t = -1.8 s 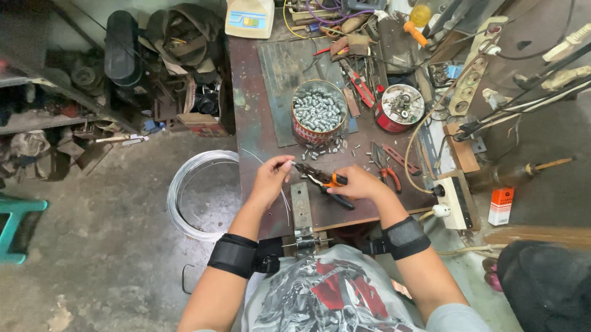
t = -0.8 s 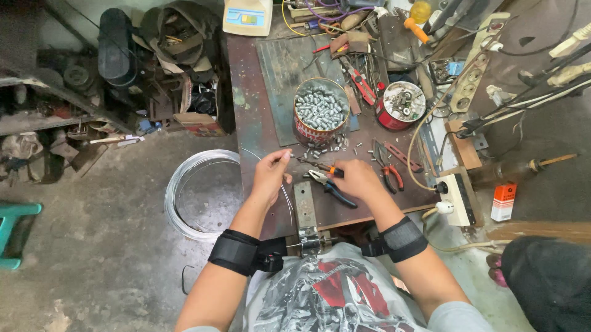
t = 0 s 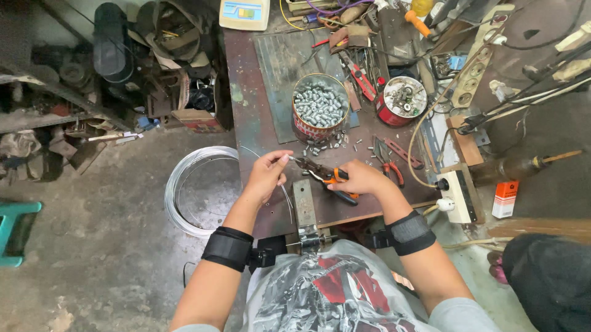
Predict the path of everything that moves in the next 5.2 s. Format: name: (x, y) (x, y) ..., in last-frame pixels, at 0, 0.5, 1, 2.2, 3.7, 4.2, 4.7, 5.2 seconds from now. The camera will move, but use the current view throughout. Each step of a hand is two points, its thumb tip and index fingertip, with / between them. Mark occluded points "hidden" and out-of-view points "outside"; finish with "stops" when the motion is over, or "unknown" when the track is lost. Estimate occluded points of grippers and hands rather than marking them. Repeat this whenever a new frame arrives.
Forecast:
small metal sinker: (292, 158) (292, 162) (293, 163) (297, 166) (293, 174) stops
thin metal wire piece: hidden hidden hidden hidden (236, 178) (244, 157) (243, 153) (243, 152)
left hand: (286, 157)/(292, 154) (291, 163)/(295, 157) (292, 165)/(293, 158) (292, 168)/(292, 167) (296, 183)/(287, 167) (283, 174)/(283, 172) stops
right hand: (330, 189)/(340, 183) (333, 192)/(338, 186) (329, 187)/(336, 182) (331, 181)/(334, 171) (343, 174)/(343, 153) (345, 173)/(340, 160) (344, 170)/(335, 151) (344, 170)/(335, 151)

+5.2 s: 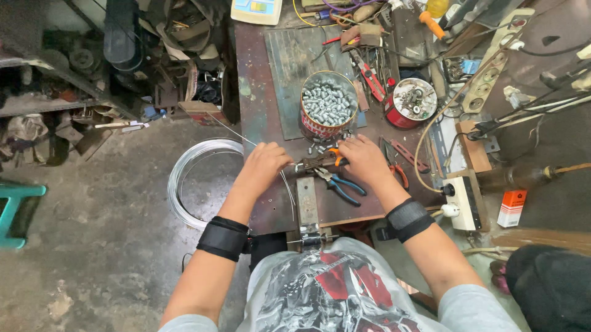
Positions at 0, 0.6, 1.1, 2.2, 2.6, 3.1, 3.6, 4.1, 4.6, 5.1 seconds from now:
thin metal wire piece: (248, 140) (251, 140) (252, 140) (253, 141) (248, 142) (242, 124) (245, 157) (240, 157) (250, 153) (254, 138)
left hand: (285, 165)/(289, 164) (286, 166)/(293, 163) (283, 165)/(291, 163) (282, 168)/(293, 163) (283, 166)/(292, 162) (285, 160)/(292, 157) (286, 171)/(296, 161) (290, 186)/(293, 168) (285, 189)/(280, 187) (280, 198)/(282, 188)
right hand: (348, 165)/(340, 145) (346, 162)/(340, 146) (347, 165)/(343, 149) (346, 163)/(343, 151) (346, 164)/(338, 146) (339, 160)/(343, 152) stops

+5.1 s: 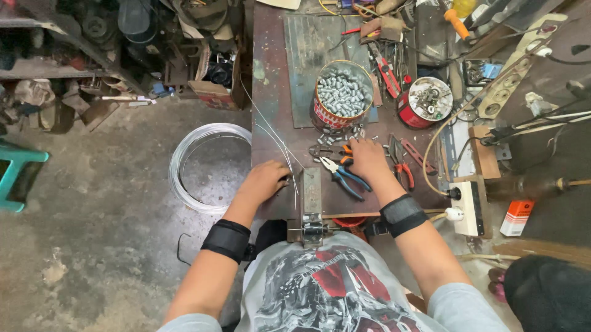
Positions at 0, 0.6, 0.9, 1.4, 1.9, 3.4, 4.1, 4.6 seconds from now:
blue-handled pliers: (343, 174) (343, 174) (341, 172) (341, 162) (344, 148) (333, 146) (329, 141) (333, 146)
small metal sinker: hidden (289, 174) (292, 174) (300, 163) (301, 138) (308, 133) stops
left hand: (287, 184)/(290, 174) (287, 181)/(291, 166) (291, 180)/(297, 168) (301, 168)/(304, 156) (300, 143)/(305, 133) (307, 137)/(307, 129) (311, 136)/(311, 125) (310, 141)/(313, 130)
right hand: (352, 165)/(353, 145) (353, 165)/(354, 145) (340, 189)/(348, 165) (348, 175)/(353, 163) (348, 159)/(343, 145) (328, 156)/(328, 144) (324, 152)/(322, 131) (327, 157)/(323, 138)

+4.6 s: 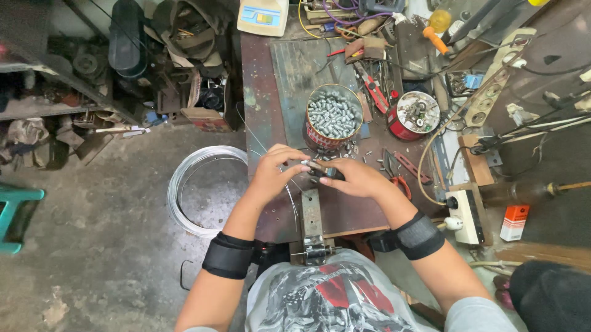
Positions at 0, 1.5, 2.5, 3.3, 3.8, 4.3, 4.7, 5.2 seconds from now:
blue-handled pliers: (327, 171) (323, 168) (323, 168) (324, 172) (329, 174) (336, 194) stops
small metal sinker: (305, 162) (304, 163) (306, 165) (308, 173) (303, 159) (298, 172) (307, 179) (315, 174)
left hand: (304, 169)/(306, 158) (314, 174)/(301, 158) (310, 177)/(305, 158) (304, 179)/(312, 169) (300, 165)/(305, 151) (295, 175)/(299, 168) (304, 184)/(302, 176) (311, 178)/(311, 170)
right hand: (322, 182)/(317, 163) (329, 177)/(323, 156) (332, 178)/(326, 151) (331, 181)/(324, 157) (329, 185)/(325, 168) (338, 207)/(338, 186) (339, 194)/(342, 179) (322, 174)/(317, 172)

